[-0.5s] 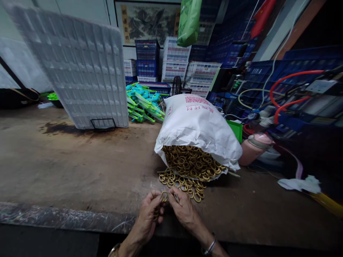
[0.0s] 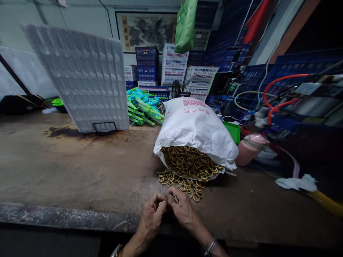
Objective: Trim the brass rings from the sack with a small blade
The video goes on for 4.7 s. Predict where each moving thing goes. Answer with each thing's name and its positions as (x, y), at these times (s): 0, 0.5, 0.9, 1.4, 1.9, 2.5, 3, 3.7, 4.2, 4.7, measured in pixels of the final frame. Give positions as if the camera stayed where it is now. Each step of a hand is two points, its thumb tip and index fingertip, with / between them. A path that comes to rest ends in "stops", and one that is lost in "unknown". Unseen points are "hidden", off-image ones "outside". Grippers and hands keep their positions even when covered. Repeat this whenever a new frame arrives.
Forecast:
small blade with white-wrapped handle: (175, 198) (183, 195) (182, 201) (173, 208) (176, 193) (170, 187) (182, 186) (185, 189) (183, 191) (182, 191)
brass ring: (165, 198) (171, 211) (171, 216) (167, 210) (173, 209) hidden hidden hidden hidden hidden
bunch of brass rings: (156, 206) (157, 208) (158, 209) (159, 210) (165, 227) (157, 222) (157, 208) (162, 202) (164, 205) (164, 205)
brass ring: hidden hidden hidden hidden hidden hidden (173, 190) (172, 197) stops
left hand: (167, 200)/(166, 206) (173, 205)/(170, 210) (174, 210)/(170, 215) (169, 204)/(167, 209) (173, 209)/(173, 215) (163, 205)/(164, 206) (161, 196)/(160, 196) (171, 193)/(172, 193) (172, 197)/(172, 203) (172, 197)/(171, 204)
right hand: (167, 193)/(168, 200) (172, 196)/(173, 203) (173, 201)/(173, 208) (180, 216)/(170, 208) (182, 197)/(175, 191) (174, 191)/(171, 185) (175, 188)/(174, 187) (174, 189)/(175, 192) (174, 190)/(172, 195) (174, 189)/(172, 197)

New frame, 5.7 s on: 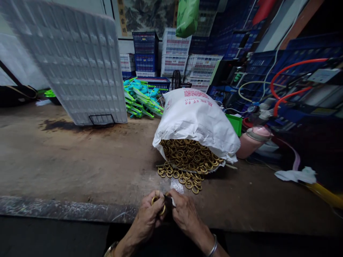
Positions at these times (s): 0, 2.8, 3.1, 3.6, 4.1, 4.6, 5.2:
small blade with white-wrapped handle: (171, 201) (202, 182) (197, 186) (191, 185) (190, 185) (185, 189) (177, 198)
brass ring: hidden (191, 181) (184, 183) (176, 185) (176, 187) (172, 188) (172, 191)
left hand: (166, 197)/(163, 203) (175, 207)/(175, 208) (178, 182)/(176, 180) (176, 188)/(174, 193) (174, 187)/(175, 196) (175, 192)/(173, 198) (174, 192)/(172, 197)
right hand: (179, 209)/(167, 201) (194, 176)/(191, 180) (185, 182)/(183, 187) (181, 183)/(178, 184) (179, 183)/(178, 191) (174, 187)/(174, 193) (180, 201)/(172, 199)

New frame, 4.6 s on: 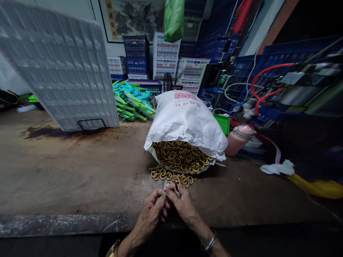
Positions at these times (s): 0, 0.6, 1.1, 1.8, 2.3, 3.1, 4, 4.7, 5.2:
small blade with white-wrapped handle: (177, 191) (170, 200) (168, 195) (177, 182) (184, 182) (175, 186) (169, 196) (169, 198) (177, 178)
brass ring: (165, 191) (164, 194) (162, 199) (152, 205) hidden hidden hidden hidden hidden
brass ring: hidden hidden hidden hidden (175, 184) (167, 189) (162, 191) (162, 193) (159, 199)
left hand: (167, 195)/(166, 200) (166, 194)/(164, 199) (164, 198)/(162, 206) (153, 195)/(156, 200) (167, 189)/(166, 185) (168, 192)/(169, 198) (162, 191)/(162, 199) (162, 194)/(160, 203) (158, 193)/(165, 203)
right hand: (166, 189)/(167, 195) (173, 203)/(166, 201) (178, 199)/(171, 191) (182, 186)/(176, 182) (175, 179)/(176, 186) (168, 184)/(169, 192) (171, 198)/(165, 196) (175, 205)/(166, 197) (178, 180)/(175, 177)

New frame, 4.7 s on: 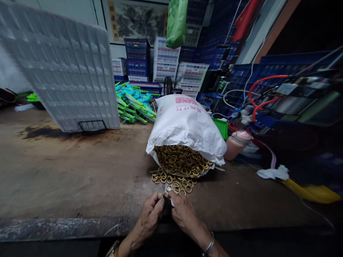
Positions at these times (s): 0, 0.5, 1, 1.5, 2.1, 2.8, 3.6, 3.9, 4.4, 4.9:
small blade with white-wrapped handle: (170, 201) (177, 182) (172, 178) (173, 181) (170, 184) (172, 189) (165, 193) (178, 182) (169, 187) (173, 183)
brass ring: (163, 196) (161, 203) (154, 204) hidden hidden hidden hidden hidden hidden hidden
bunch of brass rings: hidden (155, 219) (151, 211) hidden hidden hidden hidden (149, 204) (143, 201) hidden
brass ring: hidden hidden hidden (164, 188) (161, 191) (163, 189) (159, 190) (155, 188) hidden hidden
left hand: (164, 198)/(162, 206) (161, 197)/(167, 206) (156, 191)/(156, 198) (164, 194)/(166, 188) (162, 188)/(161, 195) (160, 188)/(159, 196) (159, 189)/(158, 199) (154, 187)/(157, 196) (147, 186)/(148, 191) (159, 191)/(160, 186)
right hand: (176, 208)/(167, 200) (179, 184)/(176, 181) (176, 180)/(174, 180) (166, 184)/(169, 188) (162, 183)/(163, 190) (166, 185)/(166, 193) (171, 201)/(163, 195) (180, 185)/(175, 184) (170, 191)/(169, 186) (166, 185)/(167, 189)

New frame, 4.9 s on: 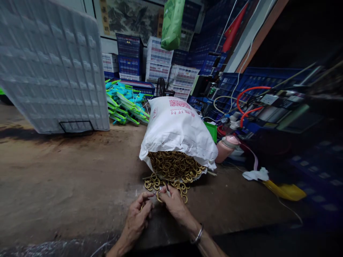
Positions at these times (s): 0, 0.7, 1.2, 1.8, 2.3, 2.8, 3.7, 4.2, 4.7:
small blade with white-wrapped handle: (168, 190) (167, 192) (164, 193) (161, 202) (159, 202) (160, 199) (158, 188) (159, 191) (161, 195)
brass ring: (160, 196) (157, 202) (155, 202) (155, 199) (154, 199) (158, 210) hidden hidden hidden
left hand: (153, 201)/(154, 195) (156, 205)/(156, 209) (157, 199)/(155, 210) (154, 197)/(153, 205) (154, 200)/(152, 208) (154, 207)/(155, 219) unknown
right hand: (160, 193)/(162, 197) (159, 192)/(158, 201) (155, 195)/(158, 203) (162, 206)/(157, 206) (165, 210)/(156, 203) (165, 205)/(158, 202) (162, 192)/(155, 188) unknown

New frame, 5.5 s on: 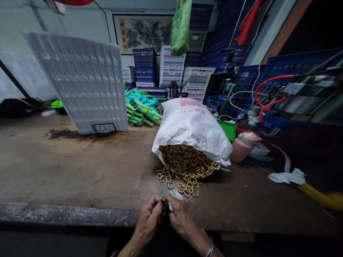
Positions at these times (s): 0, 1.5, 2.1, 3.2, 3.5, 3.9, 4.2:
small blade with white-wrapped handle: (168, 206) (173, 186) (177, 187) (169, 201) (175, 195) (183, 186) (183, 185)
brass ring: (171, 185) (169, 188) (168, 197) (162, 195) (168, 200) hidden hidden
left hand: (164, 201)/(161, 209) (163, 195)/(162, 194) (166, 200)/(167, 193) (165, 195)/(163, 203) (167, 200)/(165, 210) (162, 196)/(164, 198) (162, 195)/(161, 199)
right hand: (174, 213)/(164, 209) (174, 188)/(170, 187) (168, 192)/(168, 194) (176, 208)/(166, 201) (181, 199)/(175, 195) (185, 188)/(183, 184) (188, 188)/(183, 186)

